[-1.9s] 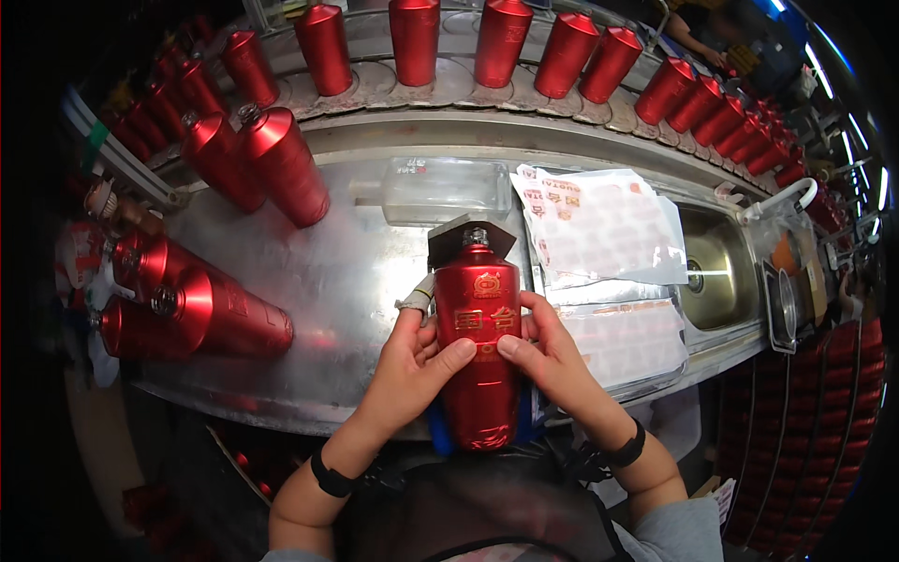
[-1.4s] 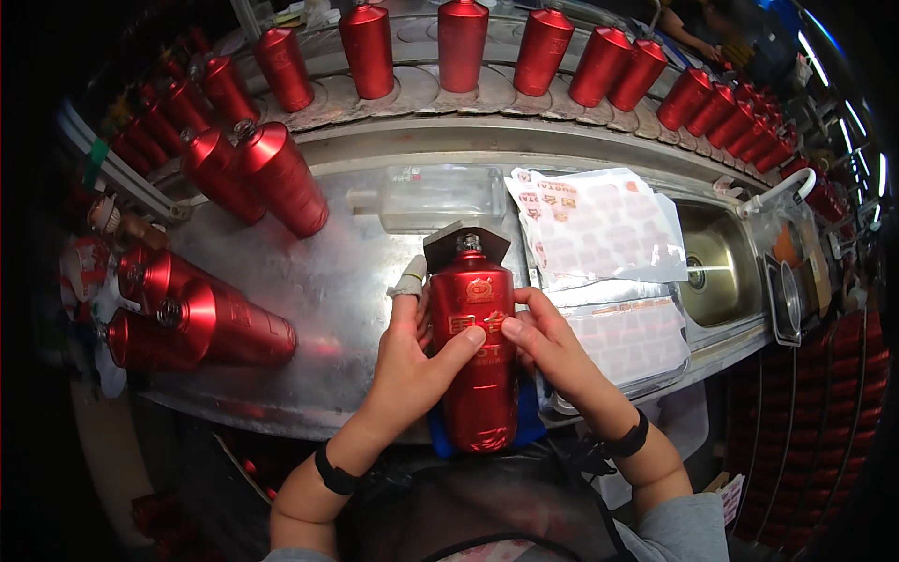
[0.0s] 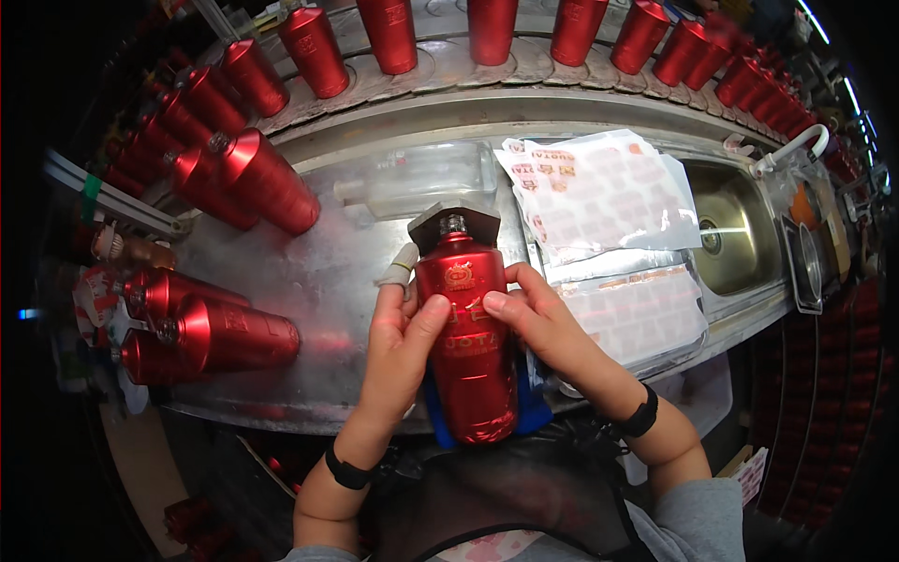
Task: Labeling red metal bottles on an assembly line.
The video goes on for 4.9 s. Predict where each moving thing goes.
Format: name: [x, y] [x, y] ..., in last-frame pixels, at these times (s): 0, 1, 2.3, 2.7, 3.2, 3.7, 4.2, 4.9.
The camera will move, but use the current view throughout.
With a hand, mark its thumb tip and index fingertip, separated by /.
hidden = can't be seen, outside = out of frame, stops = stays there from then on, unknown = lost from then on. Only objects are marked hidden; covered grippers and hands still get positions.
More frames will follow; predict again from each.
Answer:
blue squeegee: hidden hidden [541, 321] [526, 284] [499, 235] [396, 298] [452, 387] [512, 346]
left hand: [446, 298]/[415, 248] [448, 358]/[443, 302] [458, 320]/[461, 274] [410, 302]/[411, 255] [415, 319]/[432, 289] [385, 311]/[414, 288] [417, 324]/[421, 284] [433, 330]/[412, 274]
right hand: [483, 295]/[485, 282] [492, 296]/[485, 284] [536, 316]/[546, 263] [514, 293]/[524, 258] [484, 258]/[482, 229] [427, 342]/[400, 322] [483, 388]/[459, 382] [518, 325]/[542, 307]

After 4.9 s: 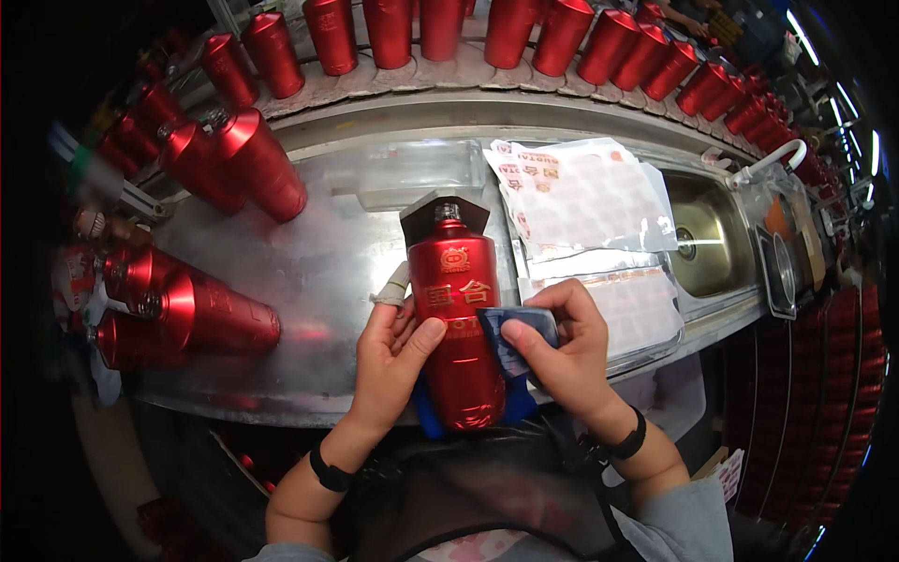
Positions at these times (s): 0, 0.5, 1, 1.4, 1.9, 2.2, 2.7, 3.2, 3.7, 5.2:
blue squeegee: [517, 337] [538, 317] [535, 368] [514, 379] [509, 382] [513, 381] [517, 379] [522, 376] [520, 377] [616, 325]
small gold square decal: hidden hidden hidden hidden [581, 343] [581, 343] [581, 343] [581, 343] hidden [585, 307]
left hand: [442, 320]/[418, 264] [466, 343]/[459, 285] [487, 367]/[481, 328] [459, 368]/[455, 319] [461, 343]/[446, 296] [488, 343]/[481, 304] [441, 375]/[434, 329] [460, 347]/[447, 298] [440, 327]/[443, 282] [450, 371]/[442, 315]
right hand: [523, 318]/[545, 302] [540, 301]/[549, 287] [517, 323]/[520, 314] [495, 320]/[510, 303] [490, 326]/[508, 307] [490, 329]/[509, 306] [489, 332]/[506, 306] [495, 325]/[511, 302] [495, 322]/[510, 301] [593, 293]/[591, 274]

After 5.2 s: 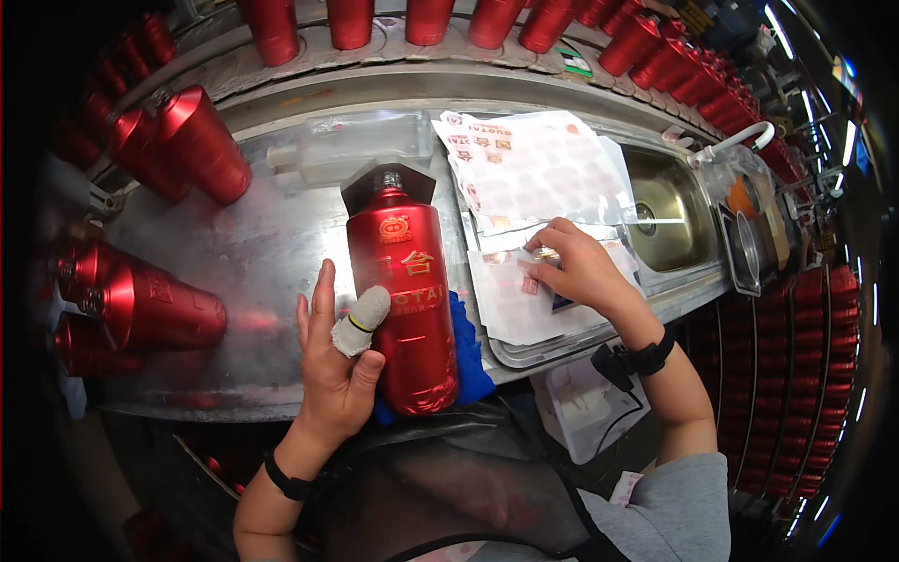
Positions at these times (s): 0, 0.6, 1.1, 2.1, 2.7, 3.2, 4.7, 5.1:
blue squeegee: [565, 299] [566, 327] [478, 435] hidden hidden hidden hidden hidden
small gold square decal: [531, 282] [515, 293] [407, 362] [413, 345] stops
left hand: [386, 355]/[377, 297] [359, 358]/[327, 292] [404, 394]/[364, 306] [395, 375]/[353, 294] [392, 374]/[352, 295] [391, 372]/[352, 296] [399, 328]/[349, 256] [406, 357]/[344, 271]
right hand: [538, 268]/[536, 248] [542, 295]/[544, 289] [432, 388]/[444, 375] [434, 373]/[454, 374] [430, 375]/[452, 374] [429, 377]/[451, 375] [421, 331]/[457, 320] [427, 360]/[462, 337]

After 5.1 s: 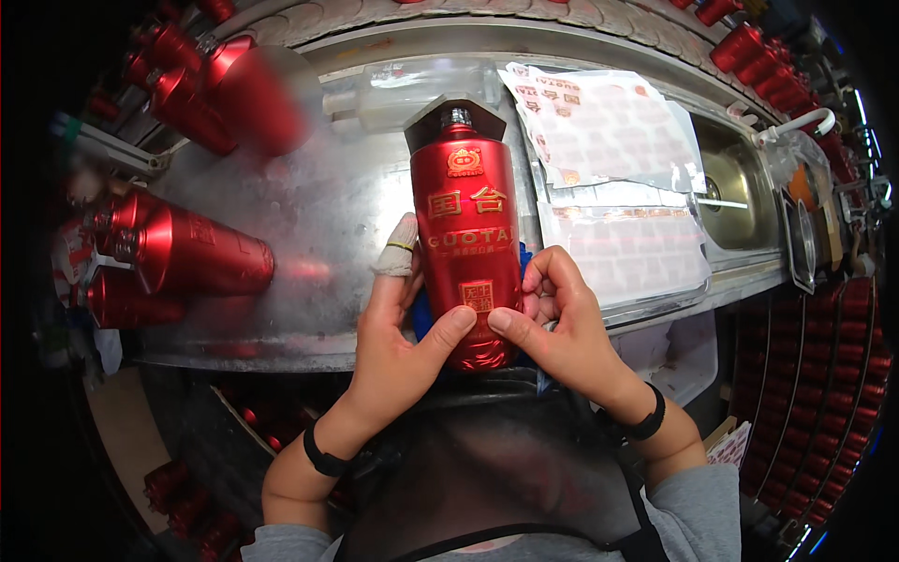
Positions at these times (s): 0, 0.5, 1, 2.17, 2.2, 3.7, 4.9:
blue squeegee: hidden hidden hidden hidden hidden [575, 254] [449, 382]
left hand: [472, 310]/[409, 218] [469, 305]/[412, 219] [469, 281]/[416, 201] [476, 297]/[418, 206] [480, 287]/[420, 203] [475, 336]/[418, 214] [432, 321]/[403, 232]
right hand: [492, 315]/[530, 293] [485, 309]/[530, 288] [483, 281]/[531, 286] [498, 286]/[534, 270] [493, 281]/[530, 267] [587, 225]/[583, 231] [472, 418]/[445, 408]

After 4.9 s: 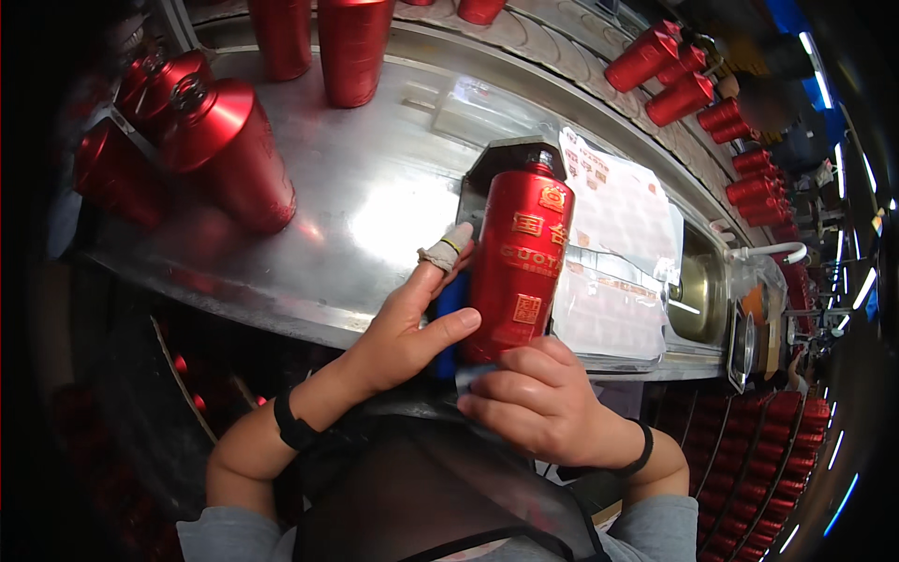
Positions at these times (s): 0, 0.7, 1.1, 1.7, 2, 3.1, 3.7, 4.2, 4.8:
red bottle with gold lettering: [518, 260] [513, 262] [513, 262] [513, 262] [513, 262] [513, 262] [515, 257] [525, 275] outside
blue squeegee: [480, 378] [566, 343] [569, 348] [566, 351] [569, 352] [571, 346] [587, 349] [568, 331] [503, 271]
left hand: [477, 316]/[463, 228] [502, 348]/[495, 312] [502, 370]/[499, 339] [489, 374]/[486, 329] [508, 321]/[503, 290] [463, 374]/[473, 328] [522, 166]/[508, 188] [547, 169]/[546, 201] outside
right hand: [491, 418]/[475, 402] [564, 332]/[582, 324] [571, 336]/[586, 327] [566, 339]/[583, 331] [567, 341]/[584, 333] [569, 334]/[579, 330] [600, 331]/[597, 330] [515, 392]/[555, 333] [408, 336]/[350, 261]

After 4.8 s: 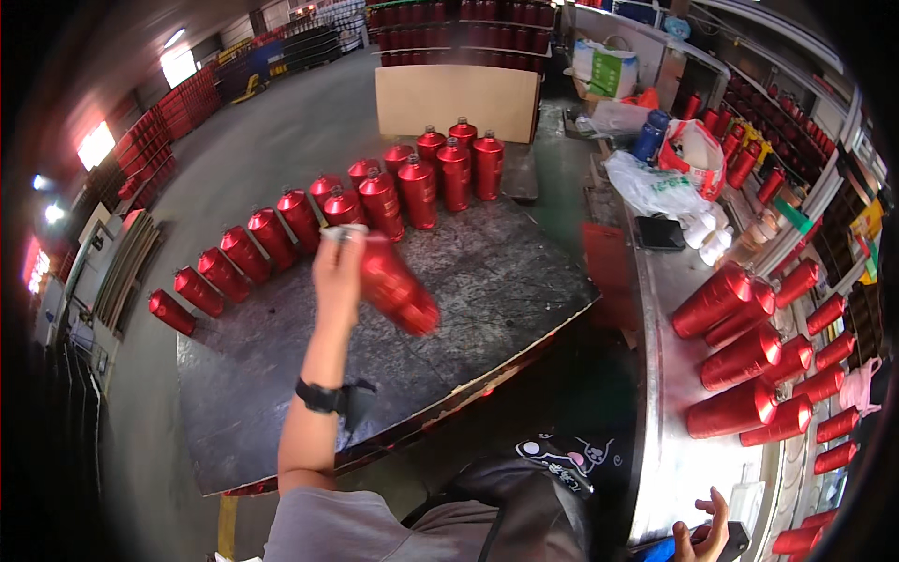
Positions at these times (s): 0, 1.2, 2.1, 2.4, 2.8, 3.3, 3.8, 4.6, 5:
blue squeegee: [730, 541] outside hidden hidden hidden outside outside outside outside
red metal bottle: [730, 409] [730, 409] [730, 409] [730, 409] [730, 409] [730, 409] [730, 409] [737, 402] [717, 381]
left hand: [354, 233]/[361, 229] [590, 279]/[604, 259] [688, 554]/[700, 543] [685, 549]/[697, 540] [684, 543]/[696, 535] [674, 549]/[684, 543] [695, 541]/[704, 537] [734, 434]/[753, 365] [720, 411]/[723, 350]
right hand: [681, 525]/[717, 489] outside outside outside unknown

